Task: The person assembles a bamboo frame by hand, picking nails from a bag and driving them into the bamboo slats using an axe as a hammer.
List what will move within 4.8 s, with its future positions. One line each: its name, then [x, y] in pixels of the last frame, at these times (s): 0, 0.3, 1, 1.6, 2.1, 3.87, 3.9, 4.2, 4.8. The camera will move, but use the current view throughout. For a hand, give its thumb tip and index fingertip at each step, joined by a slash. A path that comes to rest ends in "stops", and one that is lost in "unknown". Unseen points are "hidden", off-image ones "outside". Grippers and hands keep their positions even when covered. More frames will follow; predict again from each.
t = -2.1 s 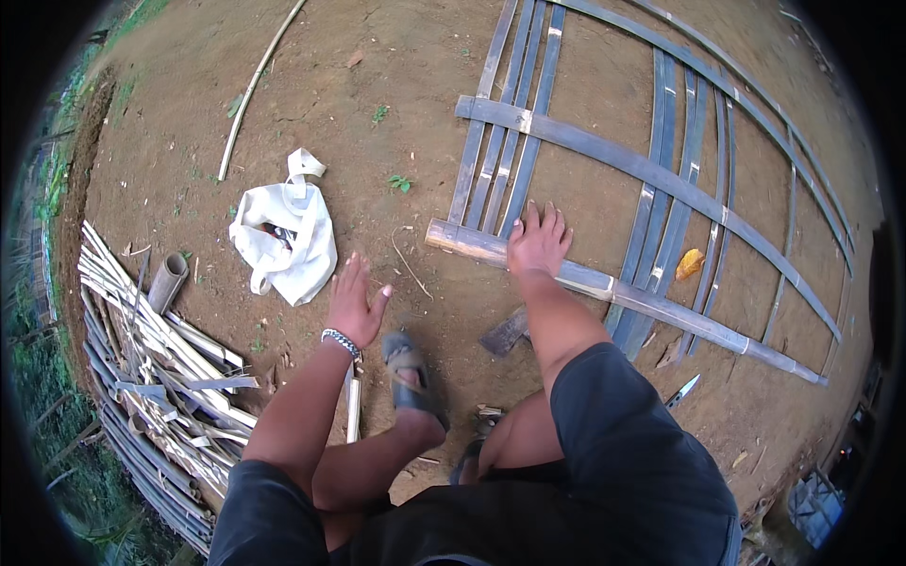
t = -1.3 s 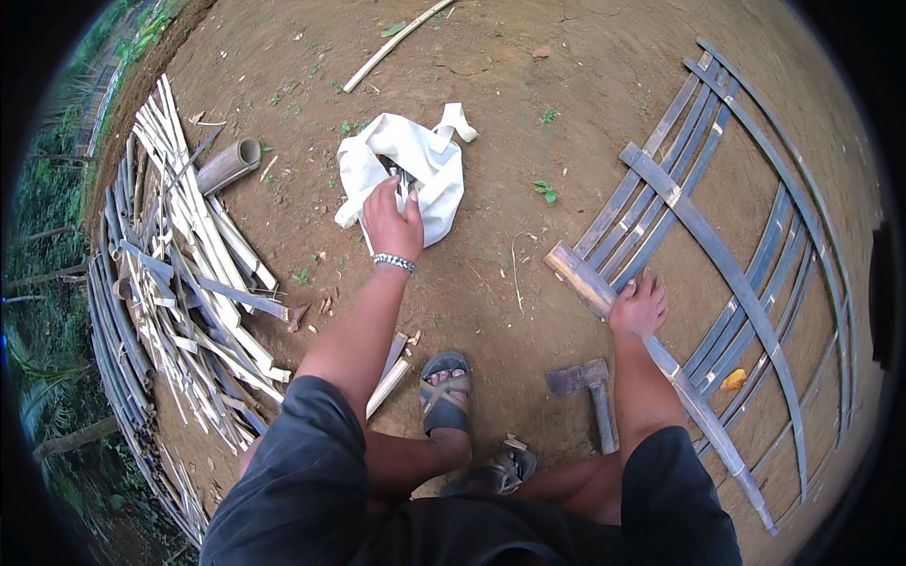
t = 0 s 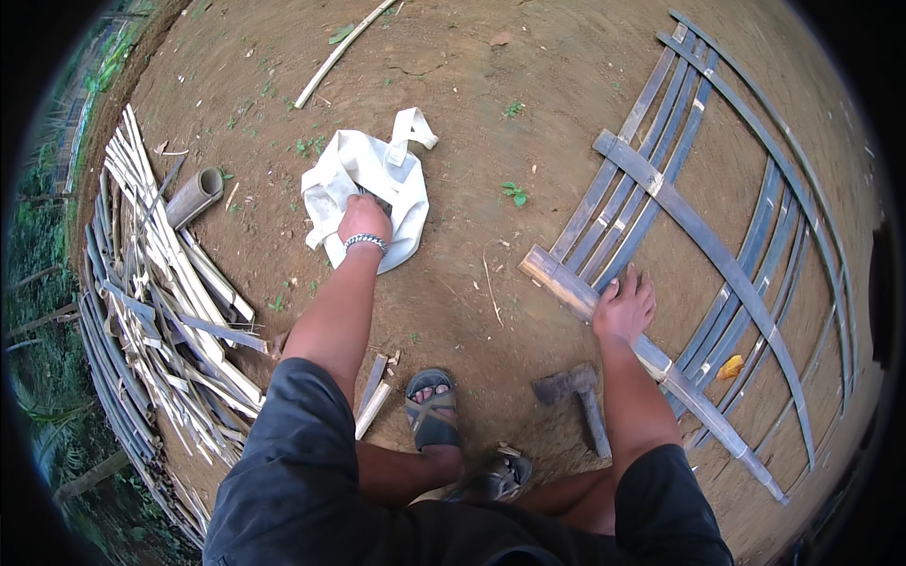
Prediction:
small metal nail: hidden [337, 197] [579, 293] [577, 294] [575, 297] [580, 306] stops
left hand: [375, 207]/[373, 207] [335, 199]/[334, 197] [577, 293]/[575, 288] [577, 293]/[575, 289] [571, 298]/[573, 295] [573, 304]/[576, 301] stops
right hand: [614, 283]/[632, 266] [609, 281]/[627, 265] [610, 284]/[629, 262] [609, 287]/[630, 263] [608, 285]/[631, 262] [608, 285]/[633, 262] [608, 285]/[634, 262] [609, 286]/[634, 264] [605, 341]/[636, 318]

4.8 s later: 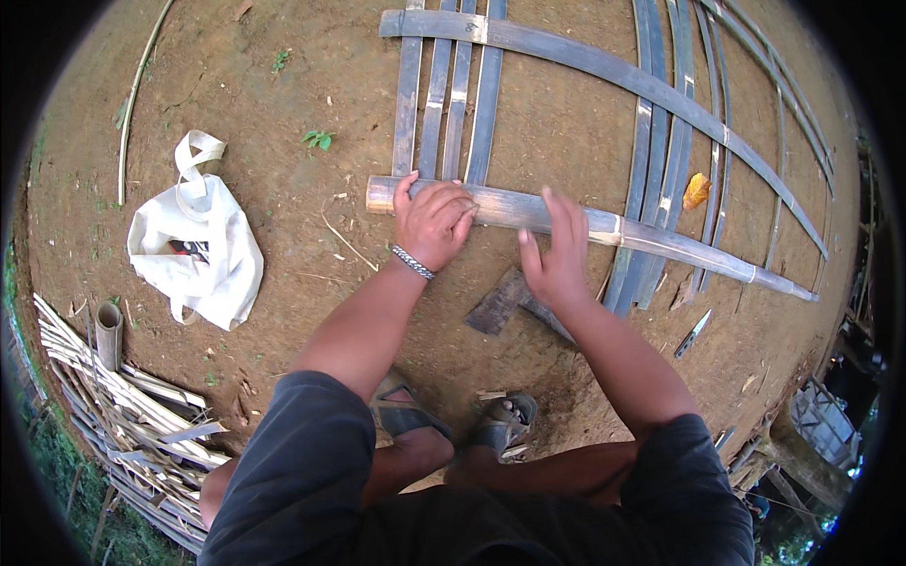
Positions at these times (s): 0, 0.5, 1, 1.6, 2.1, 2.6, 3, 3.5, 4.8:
axe with dark handle: [515, 294] [524, 303] [511, 251] [500, 249] [521, 265] [512, 245] [524, 235] [519, 239] [532, 230]
left hand: [468, 208]/[468, 207] [470, 208]/[468, 208] [471, 210]/[470, 209] [469, 211]/[471, 209] [470, 210]/[470, 210] [472, 211]/[470, 197] [461, 204]/[453, 160] [456, 194]/[434, 137] [465, 195]/[427, 137]
right hand: [523, 234]/[545, 190] [557, 350]/[568, 320] [511, 299]/[521, 281] [509, 301]/[520, 271] [506, 304]/[518, 270] [514, 297]/[527, 267] [518, 288]/[530, 264] [515, 298]/[525, 264] [520, 284]/[529, 265]

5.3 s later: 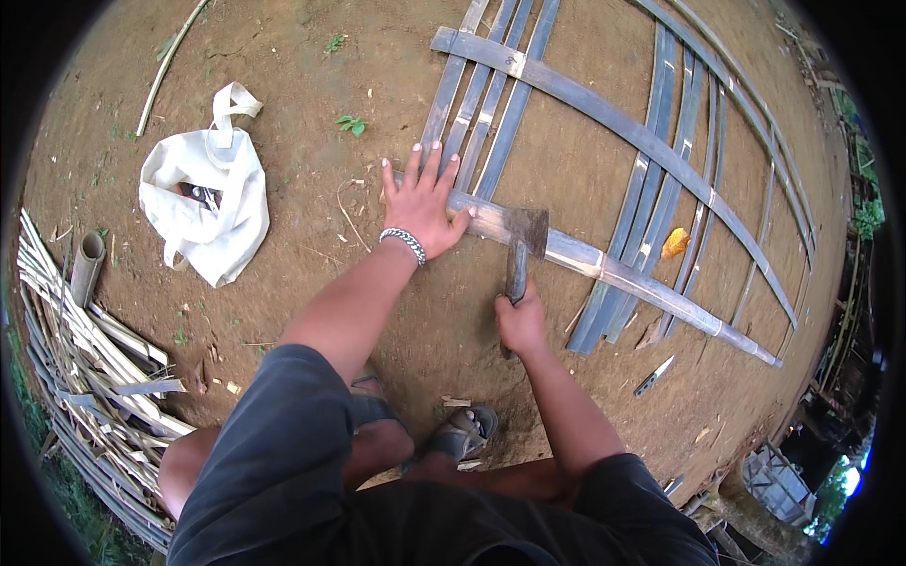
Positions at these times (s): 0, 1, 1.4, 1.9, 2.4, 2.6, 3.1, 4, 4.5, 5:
axe with dark handle: [521, 250] [487, 245] [499, 256] [495, 259] [473, 256] [515, 275] [480, 253] [517, 323] [532, 358] [522, 337]
right hand: [499, 301]/[509, 286] [498, 309]/[513, 272] [501, 310]/[516, 277] [504, 304]/[515, 283] [499, 311]/[510, 287] [503, 306]/[516, 282] [499, 310]/[510, 287] [555, 349]/[561, 320] [550, 349]/[551, 328] [566, 324]/[584, 313]

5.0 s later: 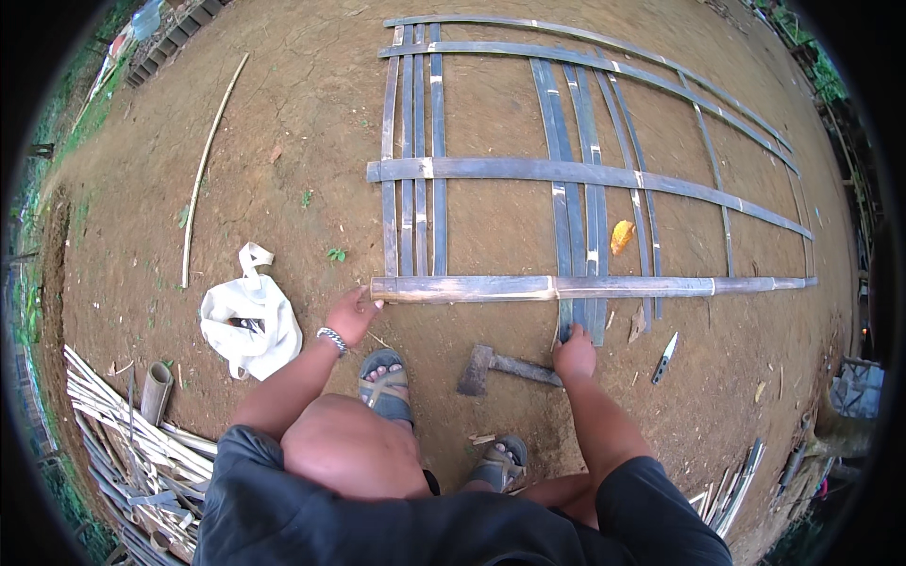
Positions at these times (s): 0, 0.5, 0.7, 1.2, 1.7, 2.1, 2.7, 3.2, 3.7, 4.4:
flat blue-grey bamboo slat: [558, 191] [562, 192] [559, 189] [537, 184] [473, 180] [464, 180] [463, 184] stops
right hand: [560, 345]/[573, 330] [564, 355]/[578, 344] [562, 352]/[576, 342] [527, 347]/[541, 333] [492, 324]/[487, 326] [468, 306]/[467, 295] [465, 324]/[475, 304] [468, 328]/[480, 309] [463, 275]/[481, 251] [459, 262]/[476, 237]

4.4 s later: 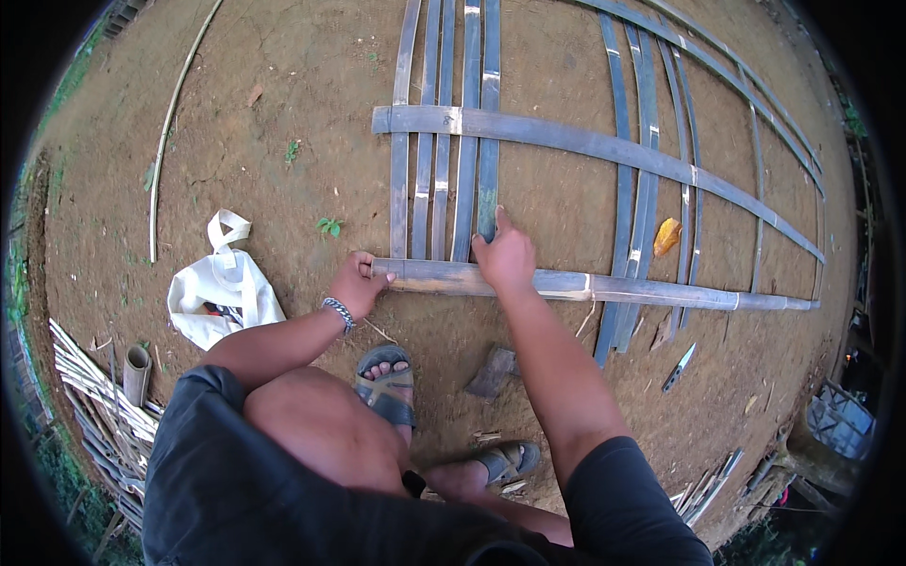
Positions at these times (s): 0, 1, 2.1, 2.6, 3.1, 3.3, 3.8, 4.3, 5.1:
flat blue-grey bamboo slat: [488, 149] [490, 148] [488, 145] [489, 145] [474, 133] stops
left hand: [391, 278]/[372, 265] [391, 278]/[372, 266] [410, 326]/[442, 278] [423, 323]/[452, 273] [446, 303]/[471, 262] [444, 300]/[470, 261] [438, 299]/[456, 255] [448, 304]/[467, 253] unknown
right hand: [479, 240]/[501, 210] [478, 244]/[501, 216] [475, 245]/[501, 216] [480, 273]/[499, 237] [513, 287]/[537, 257] [506, 293]/[527, 259] [479, 301]/[480, 262] [481, 304]/[492, 253] [484, 303]/[493, 258]

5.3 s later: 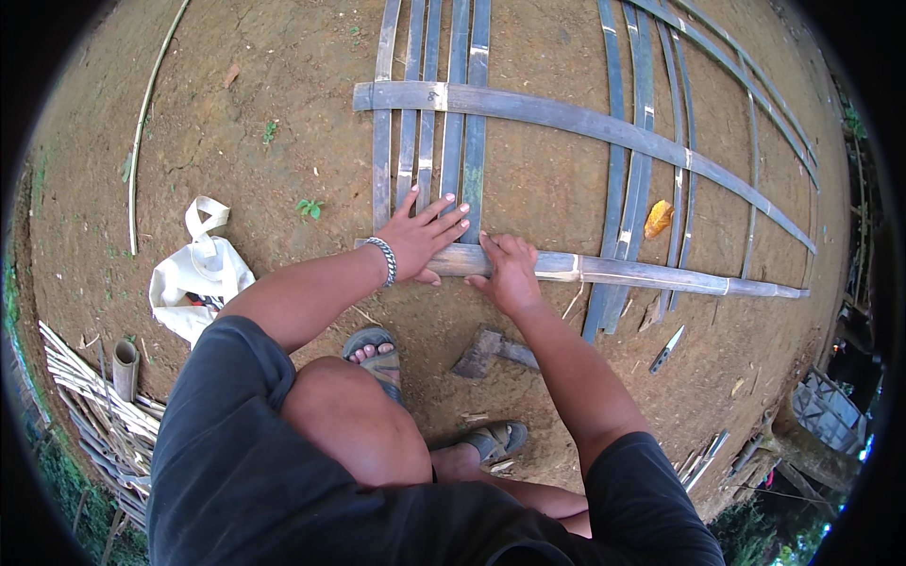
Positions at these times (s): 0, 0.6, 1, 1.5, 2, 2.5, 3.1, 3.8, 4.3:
left hand: [433, 285]/[465, 224] [421, 299]/[436, 237] [252, 309]/[246, 303] [243, 298]/[239, 296] [243, 294]/[241, 295] [237, 294]/[234, 291] [229, 293]/[226, 287] [233, 291]/[234, 280] [217, 292]/[218, 283]
right hand: [470, 283]/[482, 236] [477, 262]/[513, 206] [488, 256]/[522, 200] [496, 250]/[528, 194] stops

